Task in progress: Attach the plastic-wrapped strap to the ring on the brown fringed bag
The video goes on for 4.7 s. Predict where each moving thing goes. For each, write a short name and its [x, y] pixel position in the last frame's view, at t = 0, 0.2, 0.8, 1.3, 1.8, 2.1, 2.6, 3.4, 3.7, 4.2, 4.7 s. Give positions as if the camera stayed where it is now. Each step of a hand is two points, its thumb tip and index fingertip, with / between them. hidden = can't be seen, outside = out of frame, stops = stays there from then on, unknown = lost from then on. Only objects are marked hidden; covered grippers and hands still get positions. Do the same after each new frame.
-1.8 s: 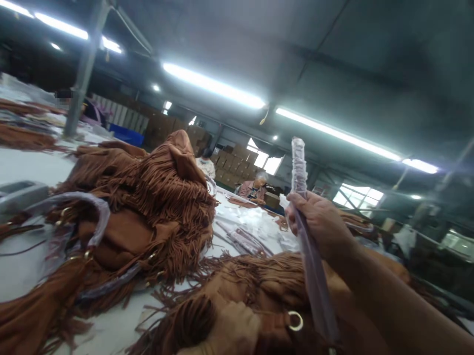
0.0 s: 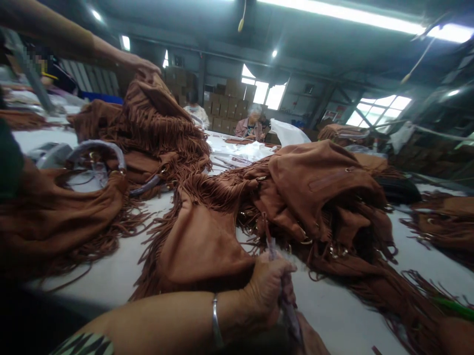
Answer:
plastic-wrapped strap: [287, 301] [285, 304] [276, 262] [266, 223] [282, 231] [278, 241] [263, 245] [266, 253] [264, 252] [265, 258] [265, 258]
brown fringed bag: [204, 242] [204, 242] [204, 242] [212, 227] [208, 239] [206, 263] [208, 269] [204, 278] [206, 274] [201, 279] [202, 280]
left hand: [293, 266]/[283, 264] [293, 274]/[282, 271] [312, 308]/[292, 296] [262, 176]/[254, 181] [260, 199]/[256, 192] [257, 207]/[252, 203] [254, 216]/[255, 202] [252, 218]/[248, 216] [251, 216]/[246, 216] [249, 222]/[249, 218] [250, 224]/[251, 216]

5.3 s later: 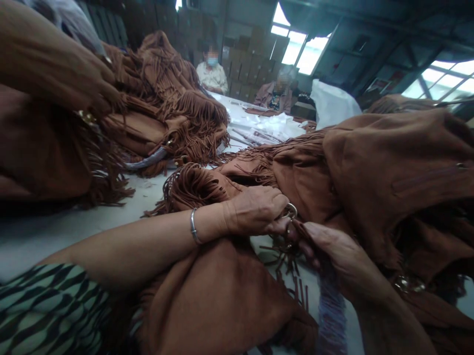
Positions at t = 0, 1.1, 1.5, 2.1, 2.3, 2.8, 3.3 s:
plastic-wrapped strap: [331, 306] [330, 335] outside [321, 345] [325, 345] [327, 329] [328, 325]
left hand: [287, 220]/[279, 211] [286, 226]/[278, 219] [286, 227]/[277, 214] [279, 224]/[273, 216] [279, 226]/[273, 217] [278, 237]/[272, 225] [276, 236]/[273, 230]
right hand: [303, 223]/[292, 235] [288, 230]/[287, 238] [289, 235]/[291, 243] [287, 230]/[290, 240] [288, 227]/[290, 239] [292, 227]/[296, 236] [295, 228]/[304, 239]

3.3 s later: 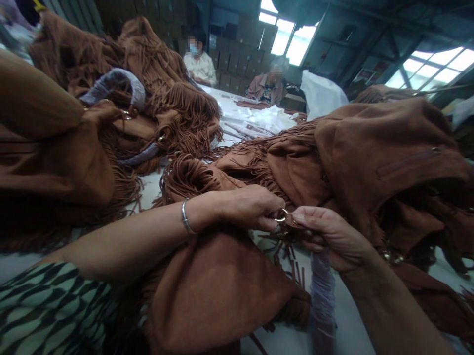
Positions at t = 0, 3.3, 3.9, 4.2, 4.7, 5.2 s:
plastic-wrapped strap: [322, 296] [267, 134] [261, 132] [271, 152] [285, 170] [300, 178]
brown fringed bag: [215, 276] [202, 198] stops
left hand: [273, 223]/[269, 218] [290, 147]/[311, 157] [236, 34]/[254, 80] [277, 100]/[276, 138] [308, 145]/[300, 164] unknown

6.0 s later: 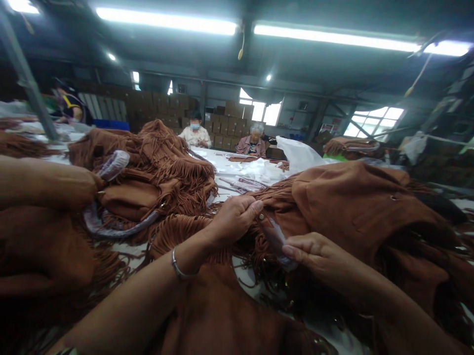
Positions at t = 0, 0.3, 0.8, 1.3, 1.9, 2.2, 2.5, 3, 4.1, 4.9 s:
plastic-wrapped strap: [278, 245] [277, 240] [307, 268] [326, 288] [287, 260] [279, 254] [272, 251] [281, 265] [267, 263] [266, 272]
brown fringed bag: [211, 301] [211, 301] [211, 301] outside [203, 346] [205, 337] [198, 337] [204, 341] [187, 324] [178, 298]
left hand: [264, 203]/[259, 220] [267, 203]/[255, 221] [320, 297]/[313, 292] outside/[314, 351] [313, 316]/[298, 295] [300, 311]/[295, 293] [286, 302]/[284, 285] [284, 330]/[294, 324] [278, 317]/[279, 313] [284, 317]/[265, 299]
right hand: [280, 250]/[297, 272] [286, 256]/[276, 235] [331, 268]/[325, 280] [347, 274]/[339, 288] [304, 289]/[303, 284] [298, 281]/[301, 281] [291, 276]/[292, 278] [298, 300]/[305, 305] [297, 305]/[296, 307] [285, 303]/[292, 306]

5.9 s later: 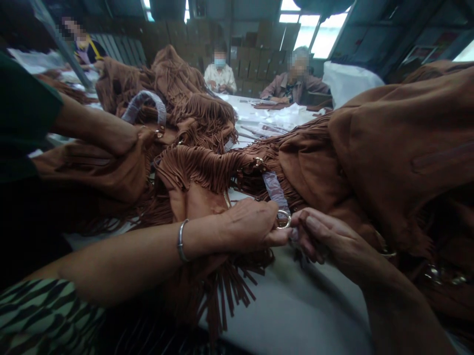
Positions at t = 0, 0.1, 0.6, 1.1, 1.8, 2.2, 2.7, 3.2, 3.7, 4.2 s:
plastic-wrapped strap: [276, 192] [275, 193] [277, 197] [277, 200] [269, 202] [269, 196] [271, 195] [272, 199] [273, 197] [275, 196]
brown fringed bag: [204, 205] [203, 206] [204, 207] [205, 211] [202, 208] [203, 207] [206, 206] [207, 208] [208, 204] [213, 209]
left hand: [290, 233]/[272, 222] [288, 233]/[271, 222] [290, 243]/[273, 230] [289, 247]/[274, 230] [286, 267]/[274, 244] [275, 254]/[273, 245] [278, 252]/[280, 238] [273, 260]/[272, 254] [278, 268]/[277, 254] [295, 273]/[286, 261]
right hand: [304, 217]/[294, 229] [299, 221]/[298, 234] [296, 244]/[300, 258] [292, 239]/[305, 259] [286, 237]/[295, 235] [287, 210]/[296, 218] [289, 206]/[297, 205] [284, 215]/[291, 211] stops

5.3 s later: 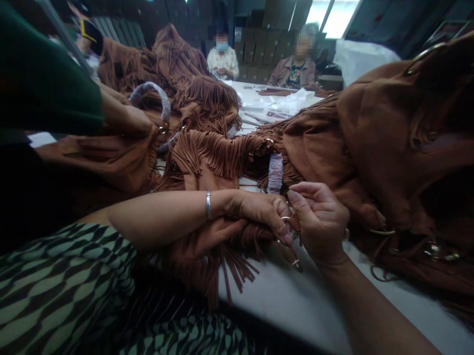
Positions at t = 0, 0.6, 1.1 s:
left hand: [296, 244]/[279, 237] [288, 236]/[278, 235] [291, 242]/[278, 234]

